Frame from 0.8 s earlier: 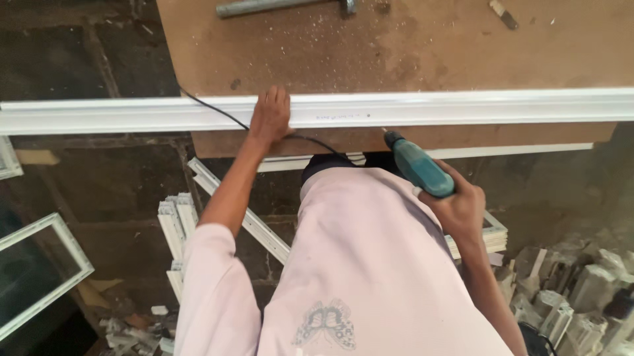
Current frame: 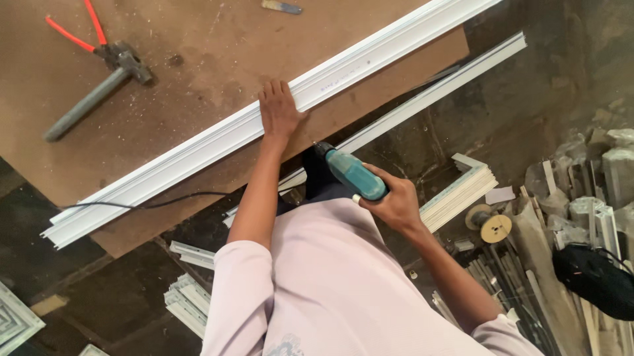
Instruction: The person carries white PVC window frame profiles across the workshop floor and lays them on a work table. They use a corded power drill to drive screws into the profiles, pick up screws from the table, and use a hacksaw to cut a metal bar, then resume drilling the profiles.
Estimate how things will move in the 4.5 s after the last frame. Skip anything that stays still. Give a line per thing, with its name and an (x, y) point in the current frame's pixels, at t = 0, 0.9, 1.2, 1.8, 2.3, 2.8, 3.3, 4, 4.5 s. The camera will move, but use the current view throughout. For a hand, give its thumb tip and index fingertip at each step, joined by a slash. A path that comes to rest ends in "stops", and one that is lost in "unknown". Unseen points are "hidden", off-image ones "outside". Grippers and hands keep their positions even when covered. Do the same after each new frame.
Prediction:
teal corded power drill: (352, 172) (232, 253) (210, 259) (189, 255) (168, 269) (133, 261) (114, 256) stops
long white PVC profile: (312, 91) (236, 138) stops
small metal screw: hidden (216, 207) (204, 219) (179, 210) (175, 206) (176, 194) (146, 205) (90, 225) (97, 222)
left hand: (307, 108)/(285, 87) (212, 208)/(212, 198) (201, 225)/(200, 212) (171, 208)/(161, 198) (170, 206)/(163, 201) (175, 196)/(173, 194) (166, 199)/(175, 192) (113, 217)/(103, 203) (115, 222)/(106, 206)
right hand: (358, 200)/(365, 163) (253, 276)/(240, 240) (234, 275)/(213, 244) (209, 275)/(195, 243) (185, 294)/(171, 263) (149, 285)/(135, 255) (127, 282)/(114, 246) (120, 282)/(115, 241) (121, 288)/(117, 244)

